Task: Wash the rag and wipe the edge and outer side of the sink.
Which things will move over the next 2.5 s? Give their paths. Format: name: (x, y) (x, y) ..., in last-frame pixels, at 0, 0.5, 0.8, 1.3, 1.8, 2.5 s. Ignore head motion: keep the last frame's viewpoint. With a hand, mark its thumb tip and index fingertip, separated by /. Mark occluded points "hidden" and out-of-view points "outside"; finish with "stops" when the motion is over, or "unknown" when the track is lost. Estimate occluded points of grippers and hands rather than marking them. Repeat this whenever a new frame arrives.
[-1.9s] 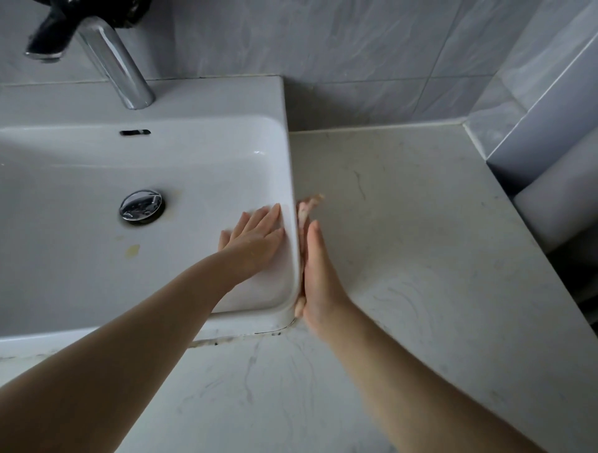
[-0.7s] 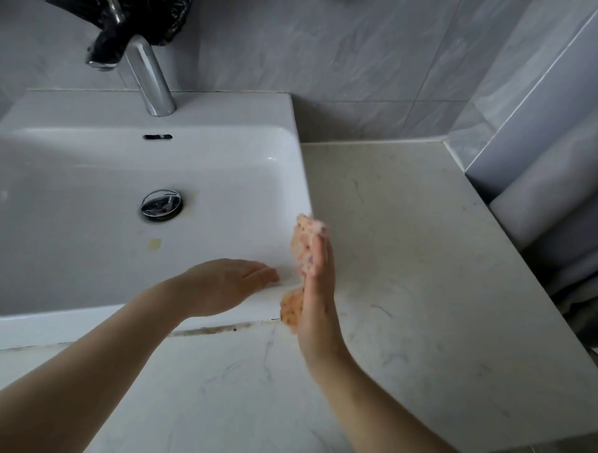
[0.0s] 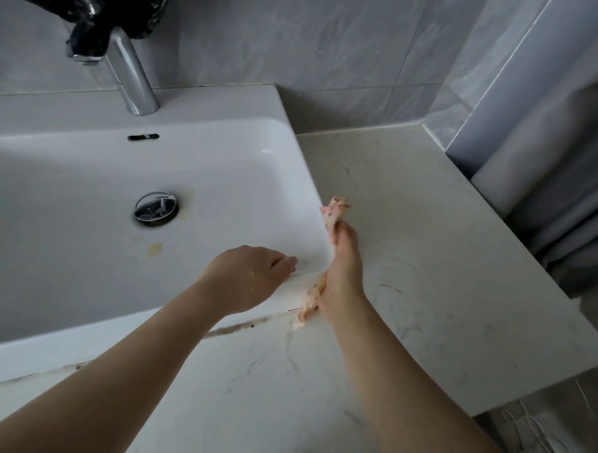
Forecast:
pink dotted rag: (327, 252) (316, 299) (307, 291) (308, 232) (305, 261) (299, 258)
left hand: (292, 250)/(279, 271) (290, 250)/(276, 268) (287, 249)/(272, 267) (268, 256)/(242, 286) (201, 297)/(209, 296) (157, 307)/(163, 310)
right hand: (337, 215)/(307, 220) (336, 233)/(312, 228) (341, 223)/(306, 222) (320, 241)/(297, 233) (227, 276)/(244, 280) (271, 271)/(286, 267)

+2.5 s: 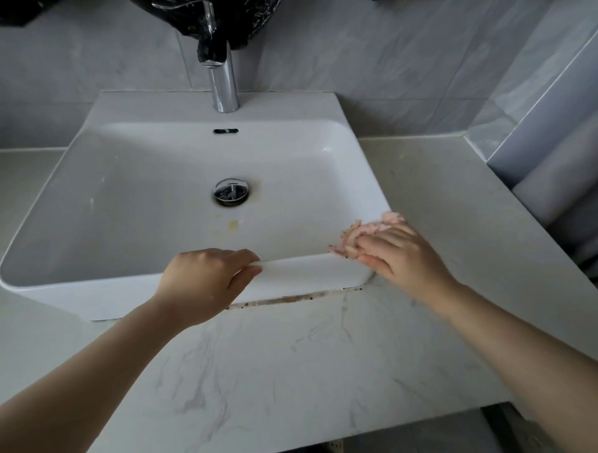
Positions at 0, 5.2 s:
left hand: (254, 261)/(251, 269) (65, 281)/(90, 277)

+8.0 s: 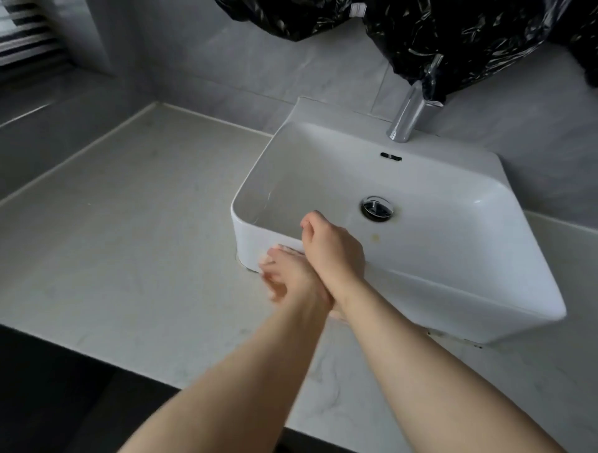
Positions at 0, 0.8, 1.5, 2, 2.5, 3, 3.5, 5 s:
pink dotted rag: (277, 278) (260, 262) (225, 241) (221, 241) (229, 235) (230, 222) (241, 205) (271, 142)
left hand: (264, 244)/(274, 243) (235, 215)/(254, 218) (255, 183)/(265, 179) (255, 197)/(261, 174) (262, 175)/(267, 175) (262, 152)/(289, 174) (266, 151)/(289, 171) (281, 135)/(285, 154)
right hand: (311, 222)/(305, 226) (311, 225)/(305, 230) (267, 228)/(276, 205) (258, 220)/(275, 200) (265, 196)/(278, 191) (270, 180)/(282, 176) (273, 181)/(284, 174) (274, 183)/(283, 174)

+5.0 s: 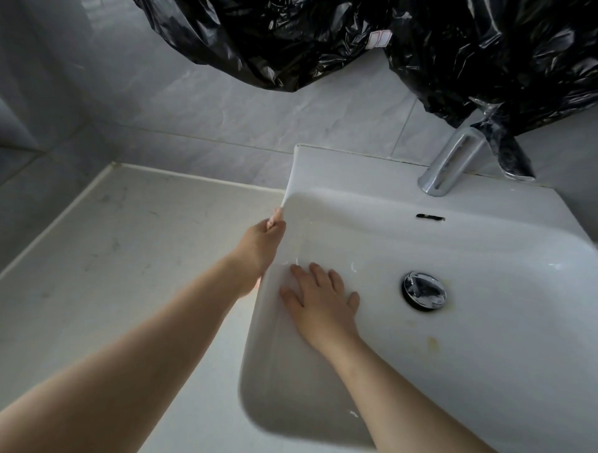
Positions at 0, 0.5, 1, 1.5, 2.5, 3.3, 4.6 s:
pink dotted rag: (272, 224) (279, 209) (280, 185) (276, 204) (249, 289) (245, 301) (314, 233)
left hand: (286, 216)/(292, 234) (287, 201)/(293, 204) (293, 179)/(305, 178) (284, 202)/(302, 204) (263, 279)/(283, 271) (256, 292)/(279, 293) (307, 223)/(299, 194)
right hand: (286, 287)/(293, 261) (307, 196)/(310, 175) (304, 199)/(313, 179) (305, 199)/(315, 177) (305, 201)/(315, 179) (306, 209)/(314, 175) (330, 236)/(325, 216)

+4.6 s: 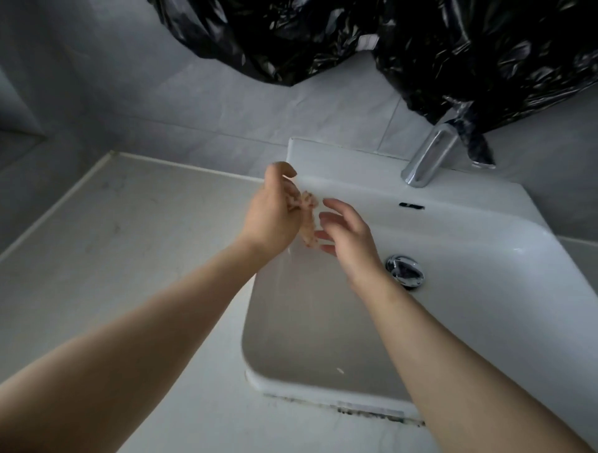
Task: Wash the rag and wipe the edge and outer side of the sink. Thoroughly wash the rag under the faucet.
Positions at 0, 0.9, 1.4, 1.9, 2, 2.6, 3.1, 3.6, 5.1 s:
pink dotted rag: (306, 215) (350, 156) (331, 150) (358, 168) (381, 180) (393, 224) (439, 241) (450, 248) (436, 240)
chrome faucet lever: (458, 104) (458, 104) (458, 104) (458, 104) (458, 104) (458, 104) (458, 106) (484, 80) (484, 80)
left hand: (300, 205)/(294, 179) (296, 173)/(285, 168) (298, 172)/(288, 170) (297, 171)/(287, 168) (297, 172)/(287, 167) (318, 191)/(324, 182) (432, 108)/(453, 100) (409, 164)/(420, 158) (431, 220)/(428, 219)
right hand: (321, 218)/(317, 200) (346, 160)/(347, 147) (327, 155)/(325, 140) (346, 173)/(340, 162) (370, 183)/(361, 169) (401, 235)/(387, 216) (446, 210)/(445, 212) (441, 220)/(441, 224) (451, 204)/(447, 209)

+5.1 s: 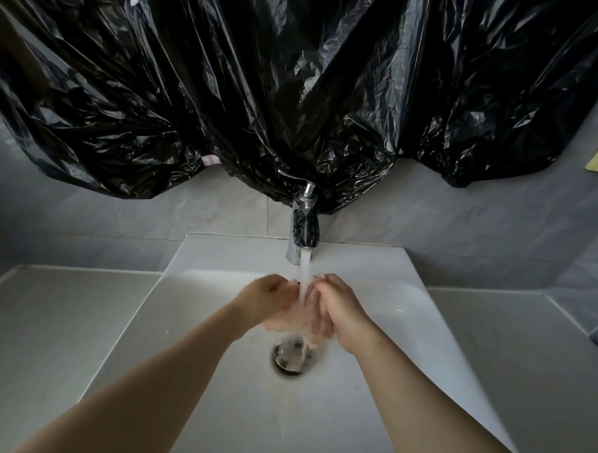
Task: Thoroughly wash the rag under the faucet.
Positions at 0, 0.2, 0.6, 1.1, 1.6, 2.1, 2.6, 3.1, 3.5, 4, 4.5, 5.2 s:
pink dotted rag: (301, 318) (301, 335) (302, 326) (299, 321) (288, 313) (295, 310) (296, 323) (303, 334) (302, 325) (303, 321) (299, 325) (288, 328)
left hand: (296, 298)/(295, 297) (296, 302)/(294, 305) (294, 279)/(302, 291) (290, 284)/(285, 287) (296, 289)/(300, 294) (299, 328)/(301, 304) (297, 284)/(307, 297) (304, 300)/(306, 308) (314, 326)/(304, 306) (296, 279)/(297, 293) (302, 293)/(310, 310) (294, 299)/(298, 291)
right hand: (309, 280)/(302, 286) (302, 280)/(304, 284) (305, 289)/(296, 289) (306, 281)/(301, 298) (289, 278)/(286, 293) (288, 287)/(301, 288) (302, 282)/(289, 295) (311, 281)/(293, 303) (309, 276)/(311, 263) (307, 289)/(295, 297) (303, 285)/(287, 300) (322, 239)/(318, 222)

